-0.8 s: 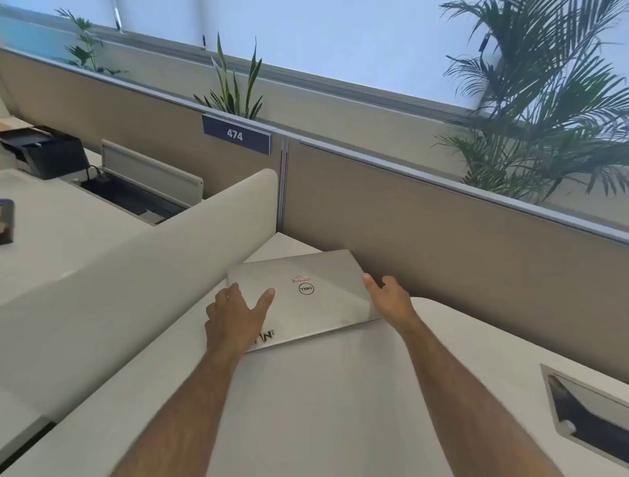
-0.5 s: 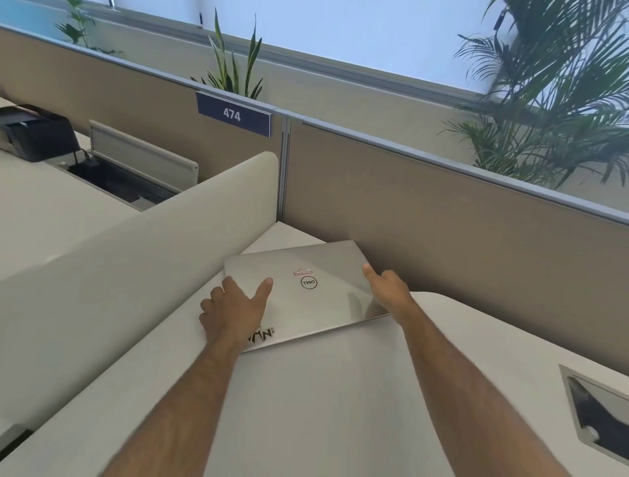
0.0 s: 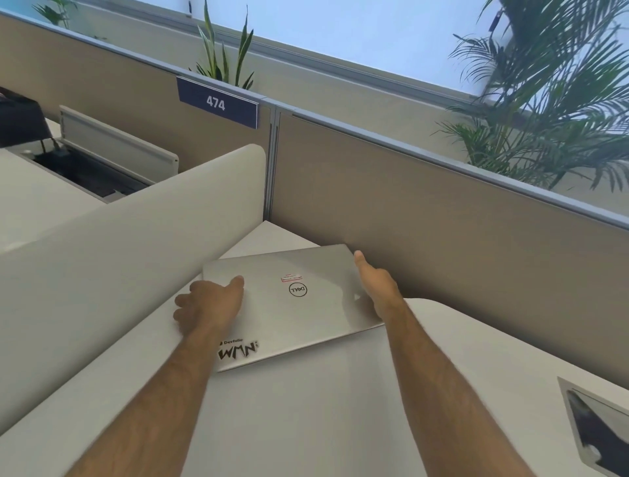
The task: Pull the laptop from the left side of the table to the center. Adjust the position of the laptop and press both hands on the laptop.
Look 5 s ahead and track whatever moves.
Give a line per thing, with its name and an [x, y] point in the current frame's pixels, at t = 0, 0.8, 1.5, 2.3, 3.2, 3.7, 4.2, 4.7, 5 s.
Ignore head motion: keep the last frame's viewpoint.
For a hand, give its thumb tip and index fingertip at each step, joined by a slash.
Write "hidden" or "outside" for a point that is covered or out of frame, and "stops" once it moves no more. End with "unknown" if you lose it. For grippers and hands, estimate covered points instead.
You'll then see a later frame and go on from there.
silver Dell laptop: [292, 303] [305, 334] [349, 420] outside outside outside outside outside outside
left hand: [236, 277]/[199, 294] [239, 302]/[209, 318] [260, 374]/[220, 387] outside outside outside outside outside outside
right hand: [358, 250]/[365, 278] [383, 286]/[392, 303] [462, 354]/[472, 373] outside outside outside outside outside outside

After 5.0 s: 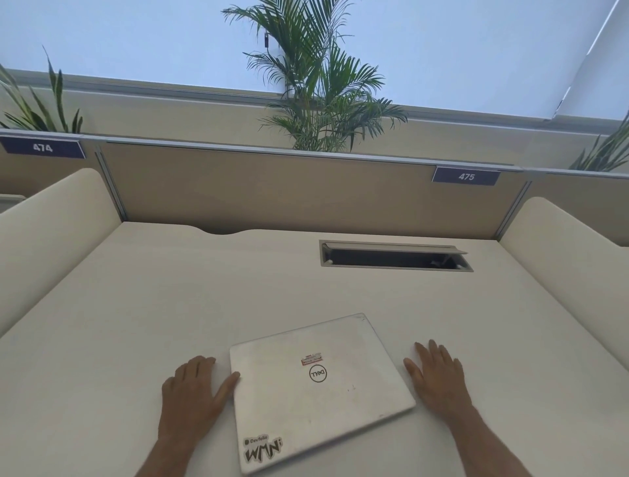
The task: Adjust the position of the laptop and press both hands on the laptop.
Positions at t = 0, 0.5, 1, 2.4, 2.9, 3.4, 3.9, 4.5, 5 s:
silver Dell laptop: [314, 389] [314, 389] [314, 389] [313, 380] [313, 378] [315, 359] [316, 330] [315, 324] [315, 322]
left hand: [235, 372]/[213, 378] [229, 382]/[203, 353] [238, 380]/[221, 388] [250, 355]/[245, 355] [248, 351]/[245, 352] [252, 333]/[251, 334] [260, 307]/[260, 310] [257, 303]/[259, 306] [278, 302]/[260, 296]
right hand: [410, 362]/[420, 346] [409, 368]/[422, 343] [396, 349]/[403, 350] [374, 358]/[388, 356] [374, 360]/[388, 359] [371, 343]/[384, 343] [369, 318]/[380, 320] [367, 312]/[380, 314] [357, 301]/[373, 292]

